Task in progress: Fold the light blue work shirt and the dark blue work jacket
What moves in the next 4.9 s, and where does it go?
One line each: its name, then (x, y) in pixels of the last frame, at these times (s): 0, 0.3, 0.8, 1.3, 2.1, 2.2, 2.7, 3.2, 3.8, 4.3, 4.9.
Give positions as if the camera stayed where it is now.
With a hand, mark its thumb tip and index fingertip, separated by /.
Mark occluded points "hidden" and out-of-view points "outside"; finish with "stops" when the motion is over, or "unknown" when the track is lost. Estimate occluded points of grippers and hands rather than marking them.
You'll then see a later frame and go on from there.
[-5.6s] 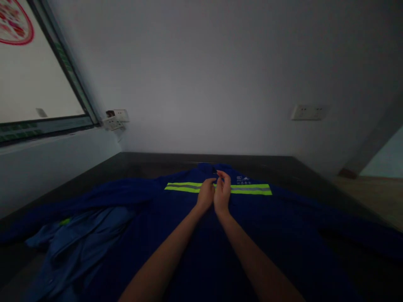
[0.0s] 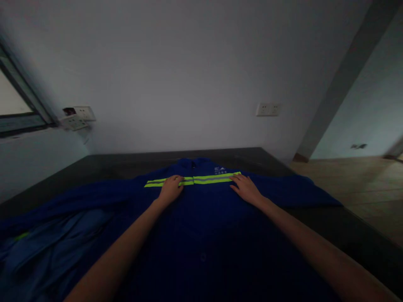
dark blue work jacket: (201, 222) (199, 221) (196, 217) stops
left hand: (181, 184)/(184, 179) (155, 177)/(155, 171) (178, 164)/(177, 158) (177, 169)/(183, 163) (180, 169)/(180, 171) (180, 168)/(180, 170) (175, 163)/(175, 164) (178, 165)/(177, 170) (176, 166)/(175, 166) (174, 168)/(176, 168) (175, 169)/(176, 168)
right hand: (232, 185)/(230, 177) (228, 172)/(228, 166) (208, 164)/(206, 159) (213, 170)/(206, 156) (214, 168)/(214, 160) (214, 166)/(214, 164) (217, 172)/(211, 165) (216, 164)/(216, 165) (217, 173)/(217, 172) (220, 176)/(217, 170) (220, 170)/(219, 165)

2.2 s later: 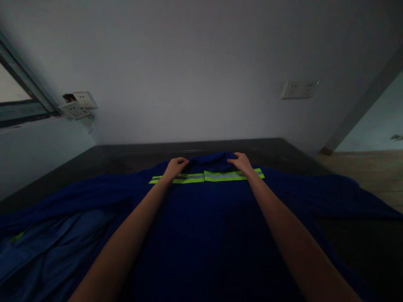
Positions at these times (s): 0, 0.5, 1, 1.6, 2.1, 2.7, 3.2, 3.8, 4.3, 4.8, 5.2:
left hand: (189, 162)/(188, 164) (183, 157)/(183, 158) (187, 160)/(185, 164) (184, 160)/(184, 159) (182, 162)/(184, 161) (183, 163)/(184, 162) (182, 163)/(183, 162) (184, 166)/(187, 162) (181, 162)/(182, 159) (177, 162)/(178, 162) (179, 162)/(179, 162)
right hand: (228, 160)/(229, 157) (233, 168)/(226, 160) (231, 158)/(231, 160) (233, 170)/(233, 168) (237, 172)/(233, 166) (237, 165)/(235, 160) (235, 164)/(233, 162) (232, 165)/(229, 155) (232, 161)/(230, 156) (231, 159)/(231, 156) (221, 160)/(222, 156)

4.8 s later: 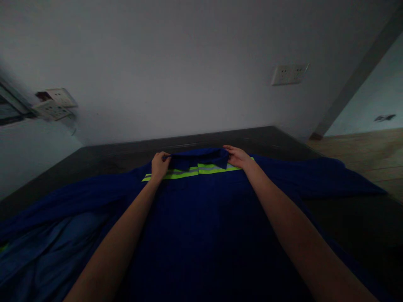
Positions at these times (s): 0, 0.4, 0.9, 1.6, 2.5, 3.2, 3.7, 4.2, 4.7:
left hand: (170, 158)/(170, 158) (171, 157)/(172, 157) (172, 156)/(173, 157) (172, 156)/(173, 154) (176, 155)/(178, 148) (184, 156)/(186, 153) (181, 159)/(187, 154) (190, 162)/(197, 155) (194, 166)/(198, 165)
right hand: (224, 151)/(224, 148) (214, 152)/(214, 148) (219, 151)/(218, 151) (220, 152)/(219, 148) (214, 155)/(207, 147) (212, 156)/(207, 155) (212, 156)/(204, 147) (219, 155)/(212, 152) (224, 157)/(217, 154)

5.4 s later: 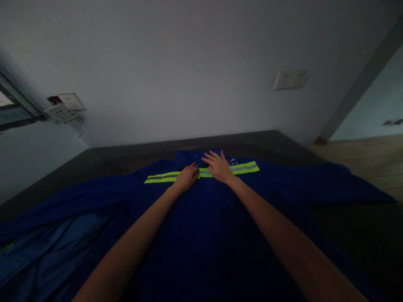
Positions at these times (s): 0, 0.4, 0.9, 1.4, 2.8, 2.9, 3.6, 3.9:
left hand: (198, 173)/(201, 171) (197, 172)/(200, 168) (202, 171)/(205, 164) (205, 175)/(208, 169) stops
right hand: (211, 165)/(203, 159) (206, 173)/(203, 168) (214, 154)/(212, 154) (212, 149)/(217, 150) (220, 145)/(215, 146) (218, 146)/(214, 146) (216, 143)/(219, 143) (216, 140)/(217, 145)

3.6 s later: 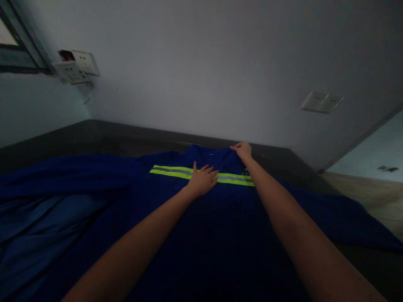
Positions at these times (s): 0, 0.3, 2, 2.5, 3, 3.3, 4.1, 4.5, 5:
left hand: (218, 178)/(220, 171) (218, 178)/(219, 172) (175, 153)/(176, 149) (169, 147)/(166, 149) (188, 157)/(187, 155) (191, 147)/(186, 152) (193, 152)/(190, 142) (198, 157)/(197, 148) (201, 160)/(197, 151)
right hand: (230, 147)/(233, 148) (232, 144)/(231, 149) (196, 154)/(191, 152) (197, 154)/(195, 147) (197, 154)/(195, 148) (214, 155)/(208, 151) (234, 164)/(235, 158) (230, 160)/(230, 154) (223, 163)/(226, 157)

